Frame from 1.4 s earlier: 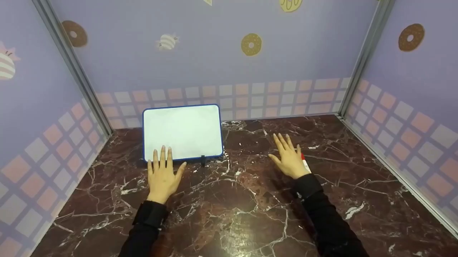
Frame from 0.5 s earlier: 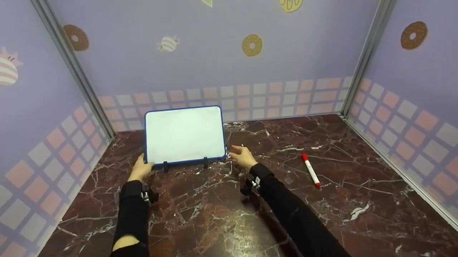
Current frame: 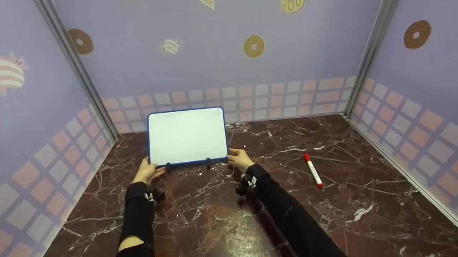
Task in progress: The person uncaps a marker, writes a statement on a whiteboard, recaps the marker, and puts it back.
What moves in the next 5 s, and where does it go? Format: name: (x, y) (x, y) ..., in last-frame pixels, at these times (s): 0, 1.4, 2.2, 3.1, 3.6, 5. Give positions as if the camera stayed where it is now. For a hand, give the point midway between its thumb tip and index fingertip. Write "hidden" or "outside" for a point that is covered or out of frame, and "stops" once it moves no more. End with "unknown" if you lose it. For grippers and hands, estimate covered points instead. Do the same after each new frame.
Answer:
blue-framed whiteboard: (188, 137) (214, 147) (239, 152) (247, 155) stops
white marker with red end: (314, 172) (314, 172) hidden hidden (316, 174) (317, 161)
red marker cap: (307, 157) (307, 157) (307, 157) (307, 157) (307, 157) (310, 147)
left hand: (150, 158) (174, 170) (194, 174) (202, 176) (190, 156) (186, 151)
right hand: (224, 150) (256, 158) (281, 169) (291, 172) (307, 160) (314, 162)

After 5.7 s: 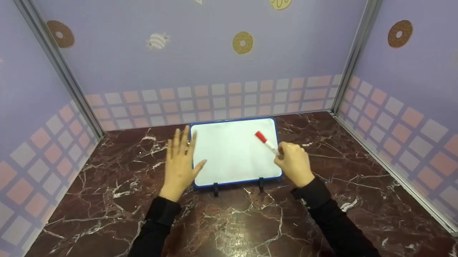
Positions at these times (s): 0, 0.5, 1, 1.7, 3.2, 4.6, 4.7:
white marker with red end: (273, 149) (246, 170) (244, 171) (245, 170) (249, 163) (245, 168) (245, 169)
red marker cap: (260, 136) (232, 166) (231, 169) (230, 169) (165, 170) (169, 182) (169, 182)
left hand: (199, 143) (227, 161) (226, 165) (226, 165) (160, 168) (216, 157) (224, 163)
right hand: (276, 152) (252, 172) (250, 173) (250, 168) (257, 163) (252, 165) (251, 166)

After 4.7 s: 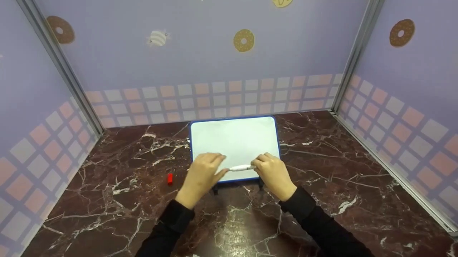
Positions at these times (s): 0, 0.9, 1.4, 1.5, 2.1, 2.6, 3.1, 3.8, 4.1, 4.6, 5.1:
white marker with red end: (245, 167) (244, 168) (245, 165) (245, 165) (248, 166) (246, 164) (240, 153) (218, 148) (218, 147) (217, 153) (217, 152)
left hand: (224, 160) (232, 169) (232, 165) (233, 165) (235, 167) (227, 158) (186, 145) (190, 155) stops
right hand: (250, 164) (242, 158) (249, 150) (247, 152) (241, 162) (242, 160) (234, 148) (209, 144) (209, 142) (210, 150) (210, 149)

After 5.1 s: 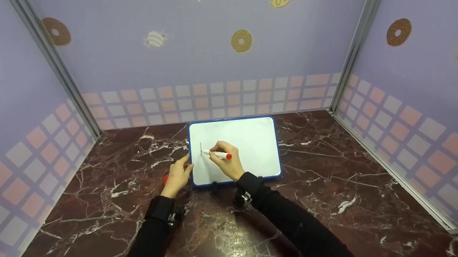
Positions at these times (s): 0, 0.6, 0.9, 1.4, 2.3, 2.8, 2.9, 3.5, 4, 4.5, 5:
white marker with red end: (216, 153) (216, 152) (220, 152) (220, 147) (221, 156) (225, 154) (224, 153) (227, 152) (224, 155) (231, 153) (231, 145)
right hand: (209, 150) (210, 149) (214, 148) (213, 143) (214, 153) (219, 151) (218, 150) (220, 148) (218, 152) (224, 150) (224, 142)

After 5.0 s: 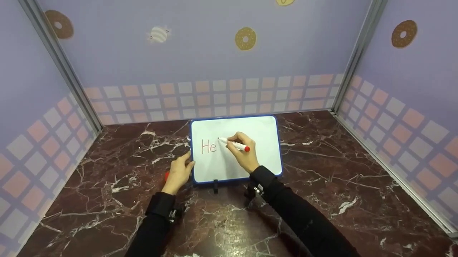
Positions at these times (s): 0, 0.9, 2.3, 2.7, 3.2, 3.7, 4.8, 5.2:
white marker with red end: (233, 143) (234, 151) (238, 144) (240, 150) (245, 149) (245, 147) (246, 145) (257, 145)
right hand: (226, 140) (228, 148) (232, 141) (233, 148) (238, 145) (238, 142) (240, 141) (251, 140)

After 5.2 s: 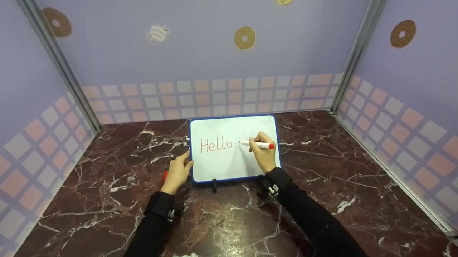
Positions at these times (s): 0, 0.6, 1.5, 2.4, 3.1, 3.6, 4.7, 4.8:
white marker with red end: (256, 144) (256, 145) (258, 146) (263, 143) (263, 145) (266, 142) (272, 146) (271, 146)
right hand: (250, 140) (249, 142) (253, 142) (258, 139) (258, 141) (260, 137) (267, 141) (267, 141)

